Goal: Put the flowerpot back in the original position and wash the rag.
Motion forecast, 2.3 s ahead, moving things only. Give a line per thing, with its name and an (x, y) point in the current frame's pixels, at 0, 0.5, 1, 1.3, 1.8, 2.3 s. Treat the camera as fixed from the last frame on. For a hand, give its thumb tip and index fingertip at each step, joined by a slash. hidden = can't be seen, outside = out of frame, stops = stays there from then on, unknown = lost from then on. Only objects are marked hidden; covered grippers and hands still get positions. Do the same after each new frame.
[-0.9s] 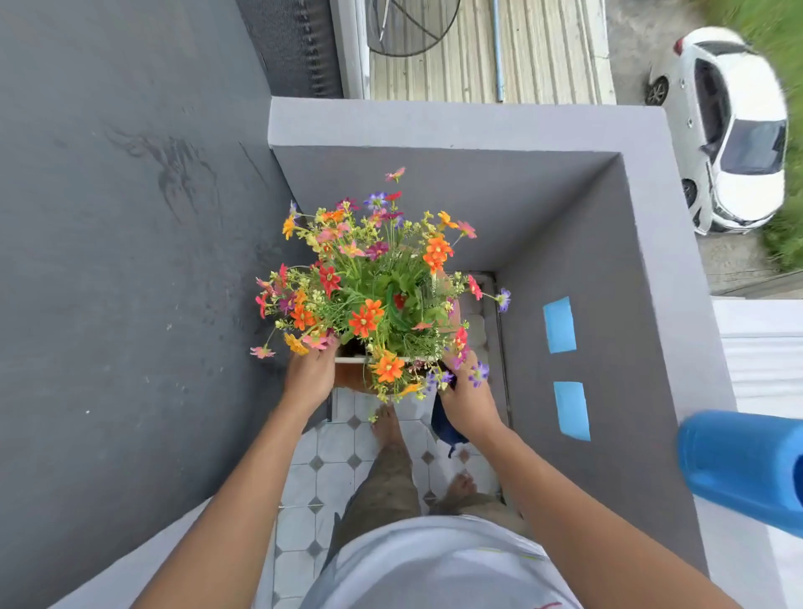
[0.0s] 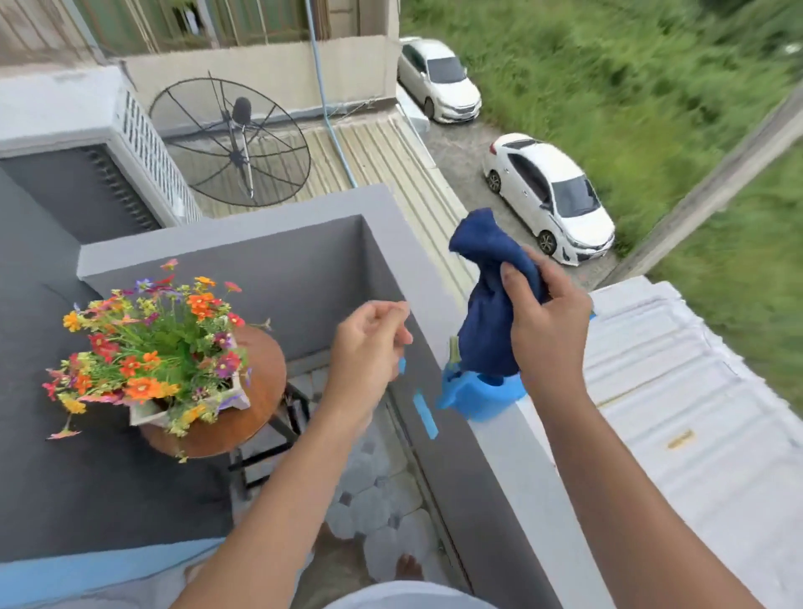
dark blue rag: (492, 301) (632, 376) (519, 348) (394, 360) (375, 432) (366, 424)
blue plastic watering can: (483, 393) (481, 356) (418, 345) (338, 385) (346, 414) (354, 418)
left hand: (403, 310)/(408, 321) (515, 331)/(534, 345) (409, 299)/(416, 324) (359, 362)/(356, 377) (350, 412)/(343, 415) (351, 400)/(351, 420)
right hand: (512, 272)/(506, 250) (652, 356)/(655, 329) (530, 320)/(523, 301) (402, 333)/(395, 327) (371, 436)/(377, 426) (362, 427)/(363, 413)

